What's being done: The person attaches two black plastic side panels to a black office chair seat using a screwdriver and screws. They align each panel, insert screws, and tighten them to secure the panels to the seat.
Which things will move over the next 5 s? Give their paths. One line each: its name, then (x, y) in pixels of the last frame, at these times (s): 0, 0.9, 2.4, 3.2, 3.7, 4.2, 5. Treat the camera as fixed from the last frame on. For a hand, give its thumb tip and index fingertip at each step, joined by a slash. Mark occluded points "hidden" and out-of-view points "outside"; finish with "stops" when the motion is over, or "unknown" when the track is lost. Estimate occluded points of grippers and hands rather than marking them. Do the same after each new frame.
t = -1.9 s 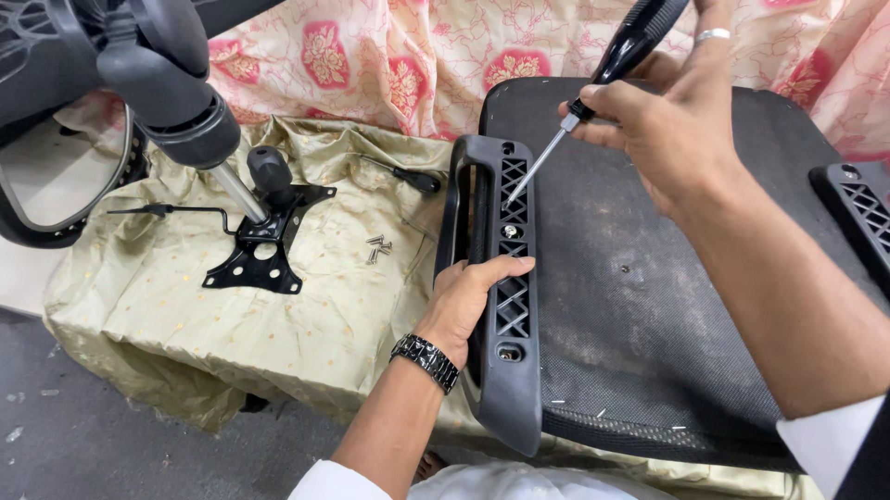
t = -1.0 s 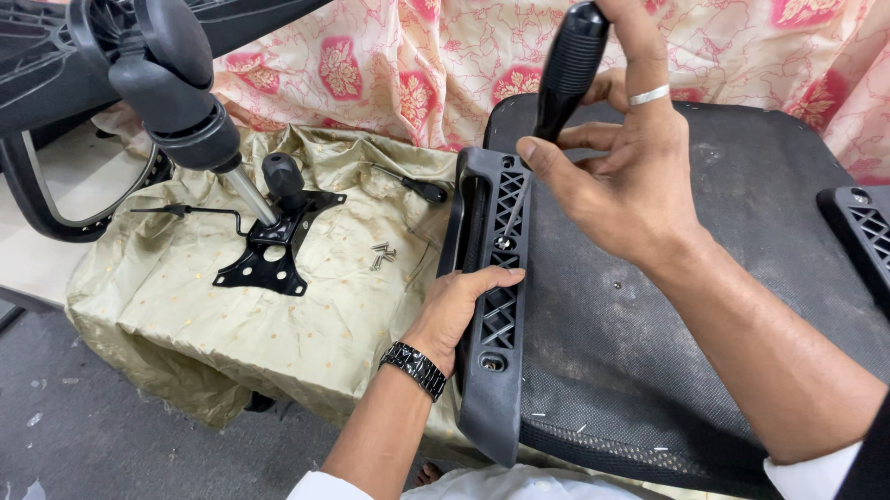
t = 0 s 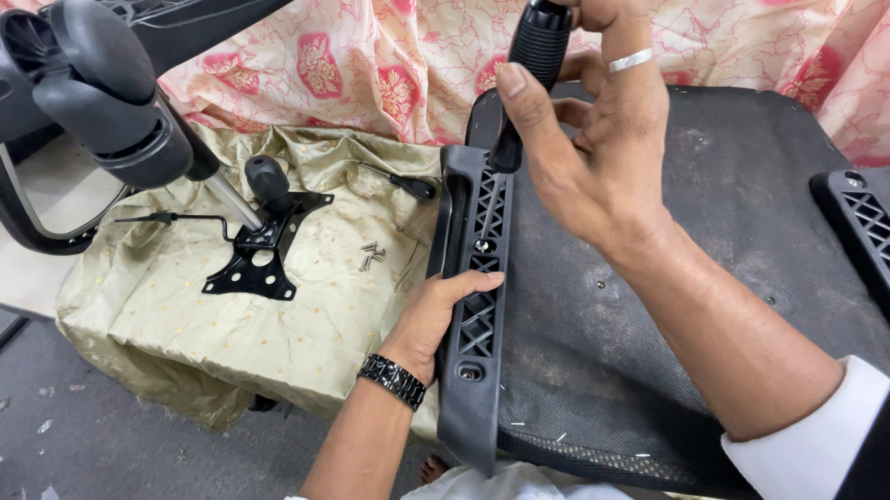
black-handled screwdriver: (517, 111) (540, 116) (532, 156) (532, 114) (521, 110) (515, 95) (511, 95)
silver screw: (483, 246) (491, 239) (505, 248) (488, 239) (490, 233) stops
left hand: (492, 279)/(497, 283) (502, 275)/(508, 278) (511, 297)/(510, 285) (501, 269)/(503, 279) stops
right hand: (509, 83)/(553, 17) (573, 81)/(612, 0) (487, 104)/(501, 75) (530, 94)/outside (511, 93)/outside (492, 97)/outside (491, 106)/(537, 14)

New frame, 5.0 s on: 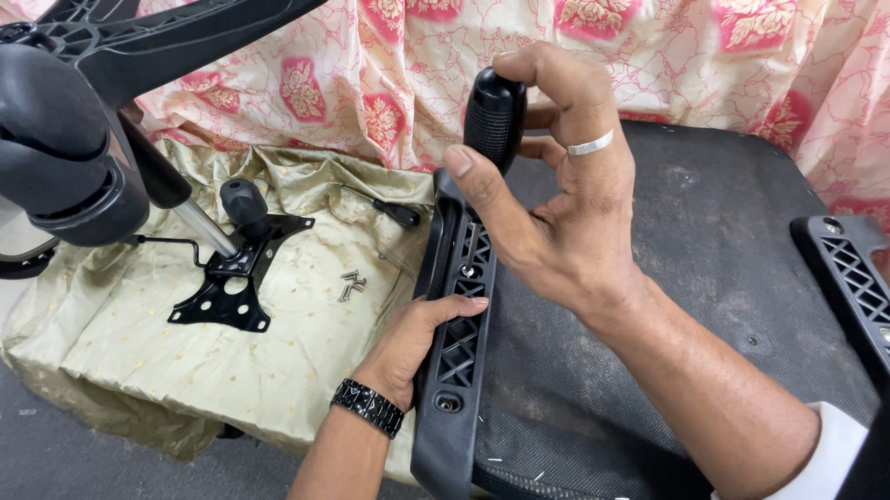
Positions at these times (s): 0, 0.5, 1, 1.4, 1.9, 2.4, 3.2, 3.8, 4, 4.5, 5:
black-handled screwdriver: (487, 150) (479, 149) (494, 158) (487, 154) (494, 153) (492, 151) (487, 148) (481, 150) (478, 151) (467, 150) (460, 151)
silver screw: (469, 271) (465, 272) (463, 273) (458, 271) (460, 268) (461, 268) (460, 272) (456, 282) stops
right hand: (466, 158)/(514, 73) (466, 150)/(505, 69) (464, 145)/(515, 86) (465, 157)/(518, 87) (472, 165)/(533, 83) (477, 151)/(531, 63) (480, 138)/(520, 42) (468, 143)/(508, 47) (451, 144)/(498, 44) (456, 133)/(480, 38) (450, 128)/(470, 39)

